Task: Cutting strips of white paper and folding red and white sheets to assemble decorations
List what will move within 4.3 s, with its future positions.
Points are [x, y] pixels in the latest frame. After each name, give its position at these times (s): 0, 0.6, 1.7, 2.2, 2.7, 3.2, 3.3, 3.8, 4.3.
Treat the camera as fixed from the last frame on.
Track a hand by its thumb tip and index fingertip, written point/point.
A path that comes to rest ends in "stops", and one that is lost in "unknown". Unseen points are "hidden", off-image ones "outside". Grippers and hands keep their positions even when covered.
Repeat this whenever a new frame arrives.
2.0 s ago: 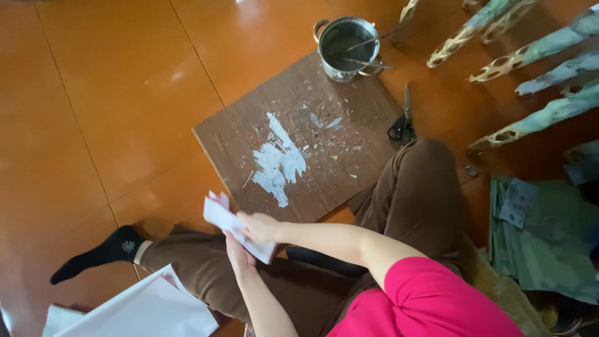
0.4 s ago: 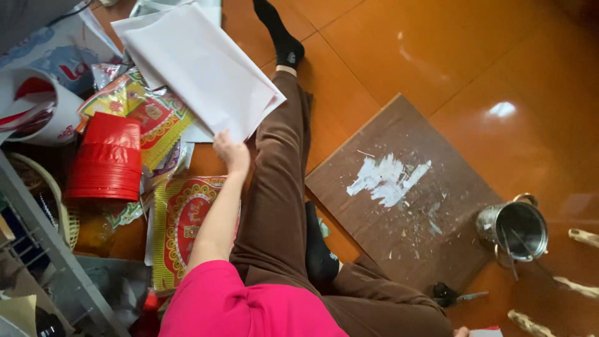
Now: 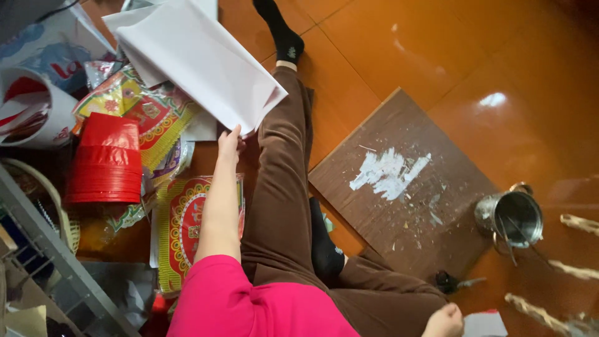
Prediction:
large folded red and white paper sheet: [201, 64] [353, 51] [398, 203] [401, 205] [402, 195] [422, 171] [426, 176] [417, 179] [434, 190]
left hand: [240, 120]/[235, 126] [349, 105]/[367, 87] [325, 169]/[326, 142] [330, 175]/[333, 147] [342, 180]/[343, 153] [336, 178]/[340, 162] [334, 176]/[338, 159] [336, 163]/[341, 139] [323, 172]/[323, 169]
right hand: [457, 303]/[457, 300] [429, 287]/[434, 289] [368, 224]/[389, 214] [335, 212]/[341, 191] [322, 198]/[342, 174] [408, 105]/[412, 92] [390, 98]/[402, 88] [417, 281]/[429, 278] [419, 279]/[424, 280]

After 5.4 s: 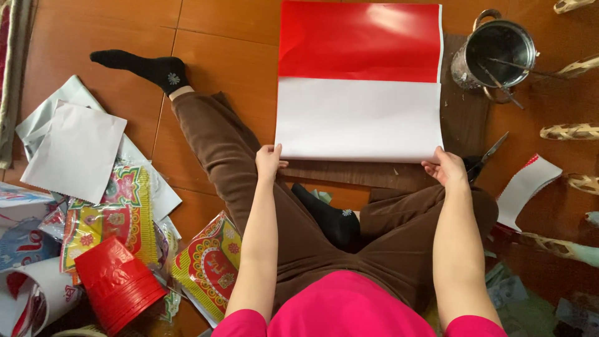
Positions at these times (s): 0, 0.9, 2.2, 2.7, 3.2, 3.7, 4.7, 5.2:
large folded red and white paper sheet: [359, 82] [363, 78] [367, 79] [364, 76] [362, 74] [362, 73] [358, 78] [364, 62]
left hand: [278, 143]/[275, 147] [283, 138]/[278, 140] [318, 141]/[315, 124] [336, 149]/[333, 130] [336, 150]/[333, 130] [337, 147]/[333, 129] [334, 150]/[332, 128] [302, 136]/[299, 116]
right hand: [439, 144]/[438, 150] [426, 151]/[432, 155] [430, 149]/[437, 153] [429, 146]/[438, 149] [434, 144]/[441, 147] [432, 143]/[438, 147] [328, 169]/[332, 149] [397, 146]/[418, 134]

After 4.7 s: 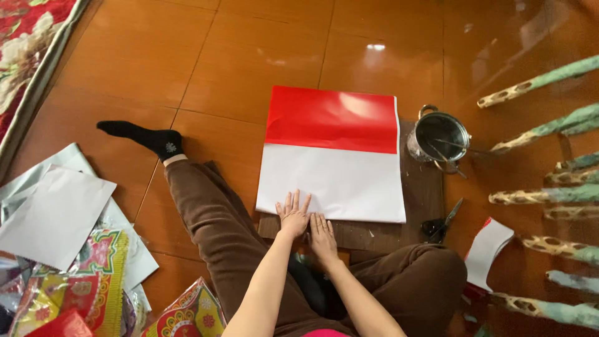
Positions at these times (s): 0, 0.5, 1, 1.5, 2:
large folded red and white paper sheet: [331, 153] [335, 140] [333, 155] [338, 165] [350, 159]
left hand: [312, 214]/[310, 194] [283, 201]/[280, 183] [259, 208]/[272, 191] [259, 234]/[270, 195] [264, 232]/[274, 192]
right hand: [307, 232]/[311, 213] [368, 210]/[384, 199] [381, 177]/[387, 174] [395, 119]/[405, 117] [414, 101]/[414, 97]

